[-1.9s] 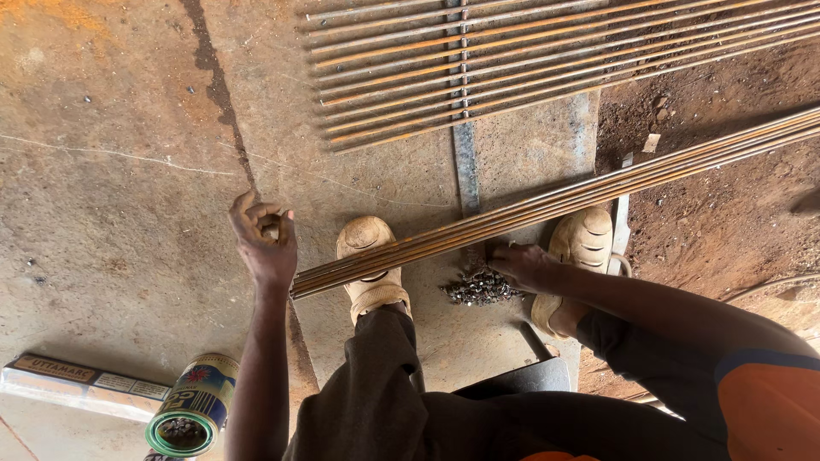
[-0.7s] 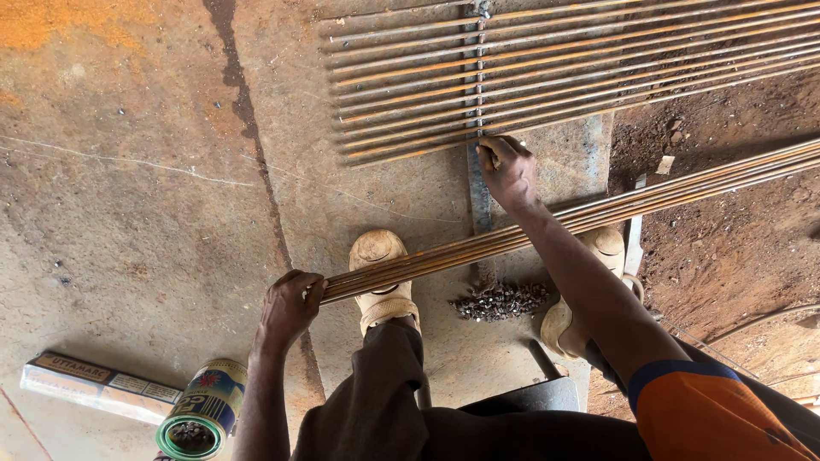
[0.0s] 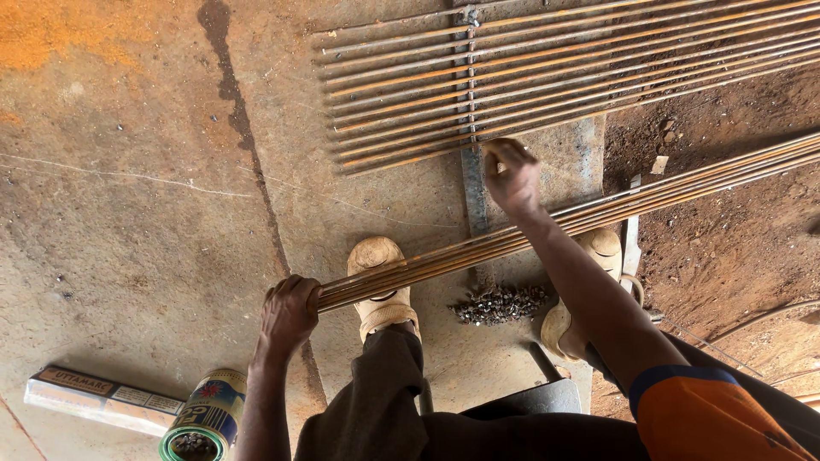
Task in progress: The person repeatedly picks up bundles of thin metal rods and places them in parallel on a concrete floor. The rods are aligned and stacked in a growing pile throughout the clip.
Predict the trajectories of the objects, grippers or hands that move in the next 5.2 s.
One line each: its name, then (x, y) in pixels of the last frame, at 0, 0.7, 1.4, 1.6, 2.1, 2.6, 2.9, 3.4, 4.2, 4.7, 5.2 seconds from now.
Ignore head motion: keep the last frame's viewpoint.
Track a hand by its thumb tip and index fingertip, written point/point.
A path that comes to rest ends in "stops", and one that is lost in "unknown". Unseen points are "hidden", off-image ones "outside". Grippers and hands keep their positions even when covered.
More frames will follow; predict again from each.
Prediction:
thin rusty metal rod: hidden (539, 210) (581, 168) (580, 161) (589, 136) (583, 130) (572, 130) (583, 128) (581, 127) (591, 124) (591, 124)
left hand: (315, 287)/(316, 292) (288, 282)/(285, 276) (351, 260)/(351, 245) (349, 250)/(350, 237) (353, 201)/(328, 199) (353, 191)/(336, 168) (353, 188)/(323, 158) (350, 186)/(320, 155) (351, 184)/(329, 154) (346, 188)/(323, 158) (310, 224)/(274, 203)
right hand: (495, 144)/(485, 145) (624, 173)/(630, 168) (678, 134)/(675, 125) (671, 129)/(669, 123) (657, 105)/(673, 120) (655, 104)/(682, 122) (655, 98)/(682, 120) (656, 94)/(669, 112) (656, 95)/(663, 103) (663, 93)/(674, 94) (519, 295)/(512, 285)

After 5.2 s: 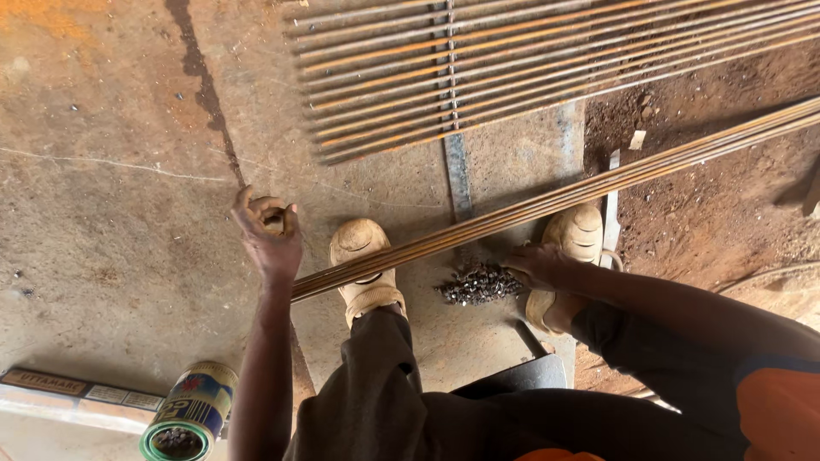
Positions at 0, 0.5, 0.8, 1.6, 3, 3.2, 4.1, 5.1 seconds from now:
thin rusty metal rod: hidden hidden hidden hidden (561, 180) (546, 183) (576, 153) (572, 115)
left hand: (290, 207)/(250, 186) (280, 220)/(240, 202) (267, 231)/(230, 216) (304, 277)/(311, 277) (297, 268)/(298, 274) (276, 278)/(276, 271) (335, 248)/(334, 236) (339, 189)/(319, 164)
right hand: (503, 272)/(496, 263) (501, 276)/(485, 266) (495, 259)/(494, 262) (469, 140)/(465, 141) (543, 113)/(547, 104) (608, 146)/(614, 147) (651, 111)/(649, 107) (628, 82)/(630, 91)

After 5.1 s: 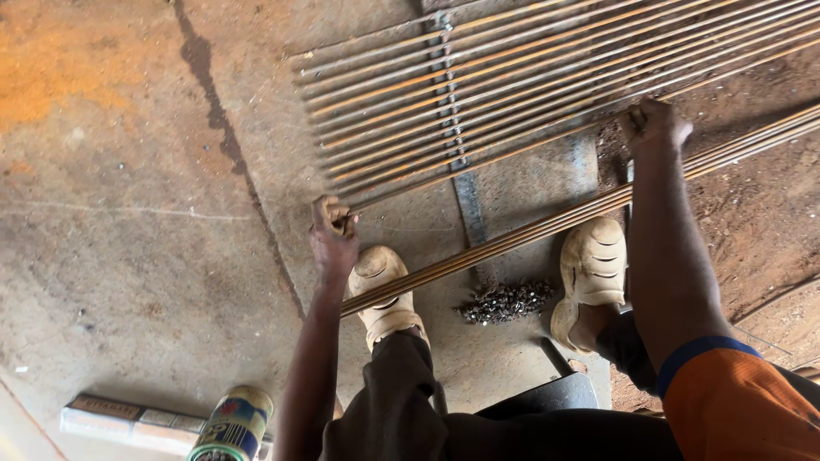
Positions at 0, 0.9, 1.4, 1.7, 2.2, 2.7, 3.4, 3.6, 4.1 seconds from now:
left hand: (356, 217)/(336, 196) (351, 210)/(319, 184) (352, 207)/(322, 181) (347, 209)/(322, 179) (351, 204)/(324, 175) (321, 237)/(285, 220) (304, 270)/(284, 256) (329, 302)/(326, 293) (327, 304)/(330, 310)
right hand: (641, 90)/(646, 97) (636, 89)/(647, 92) (635, 88)/(658, 101) (630, 85)/(647, 98) (626, 93)/(632, 98) (497, 307)/(489, 300) (464, 309)/(459, 305) (485, 241)/(481, 245) (477, 167)/(474, 162)

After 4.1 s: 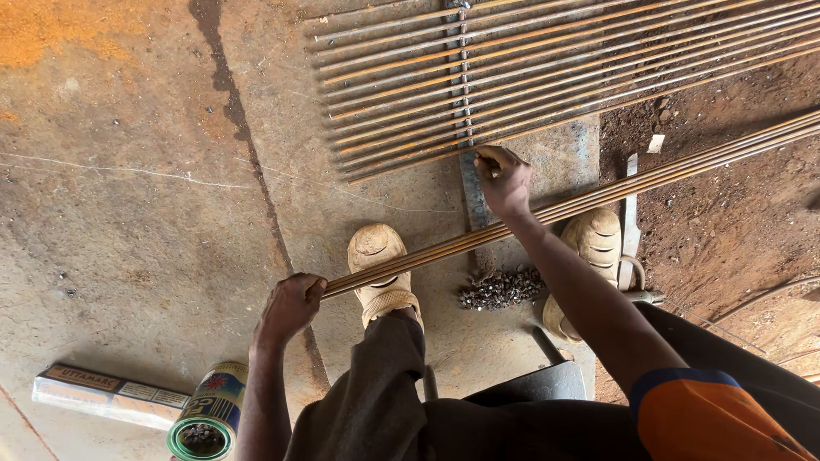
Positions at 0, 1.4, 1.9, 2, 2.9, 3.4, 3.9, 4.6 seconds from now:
thin rusty metal rod: hidden (552, 199) (563, 188) (569, 179) (574, 152) (583, 132) (574, 130) (583, 126)
left hand: (321, 283)/(323, 289) (301, 276)/(309, 268) (298, 270)/(296, 263) (318, 268)/(316, 259) (362, 231)/(359, 220) (361, 198)/(358, 192) (359, 199)/(331, 175) (357, 192)/(332, 167)
right hand: (480, 154)/(478, 149) (590, 131)/(600, 124) (624, 163)/(621, 158) (635, 149)/(633, 143) (665, 112)/(665, 117) (645, 95)/(652, 106) (650, 91)/(656, 109) (651, 96)/(649, 103)

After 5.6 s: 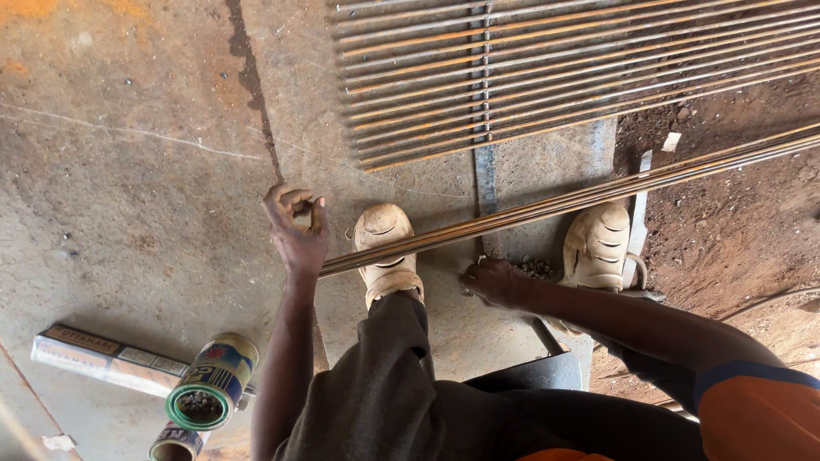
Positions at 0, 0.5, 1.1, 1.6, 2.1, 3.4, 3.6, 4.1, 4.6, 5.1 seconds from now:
thin rusty metal rod: hidden hidden hidden hidden hidden (575, 189) (584, 175) (603, 148) (601, 142) (603, 131)
left hand: (320, 201)/(288, 185) (316, 219)/(288, 204) (335, 245)/(330, 237) (337, 254)/(334, 261) (336, 257)/(335, 263) (291, 258)/(294, 235) (303, 251)/(302, 237) (358, 218)/(357, 209) (368, 207)/(368, 194) (371, 191)/(344, 168)
right hand: (466, 286)/(455, 279) (461, 285)/(452, 283) (481, 232)/(479, 234) (495, 147)/(491, 146) (489, 146)/(487, 143) (620, 171)/(622, 163) (638, 157)/(636, 146) (687, 123)/(680, 114) (679, 114)/(679, 116) (673, 104)/(691, 121)

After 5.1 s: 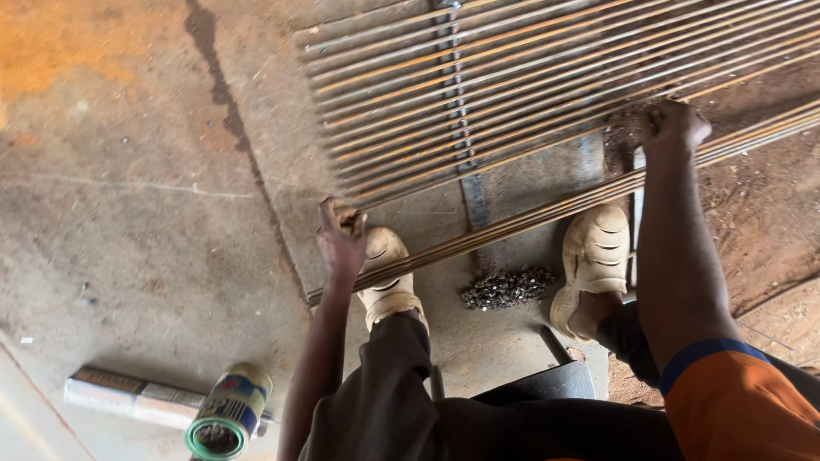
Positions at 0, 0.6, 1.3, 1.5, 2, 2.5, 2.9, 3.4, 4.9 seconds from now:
left hand: (364, 215)/(336, 195) (366, 204)/(313, 185) (364, 206)/(338, 181) (362, 205)/(340, 178) (364, 204)/(340, 174) (346, 218)/(315, 191) (324, 238)/(291, 217) (331, 269)/(321, 257) (334, 285)/(333, 285)
right hand: (660, 96)/(684, 110) (669, 89)/(678, 104) (654, 88)/(659, 100) (649, 87)/(653, 97) (651, 88)/(653, 98) (584, 170)/(574, 153) (471, 297)/(461, 285) (481, 248)/(479, 253) (487, 164)/(480, 163)

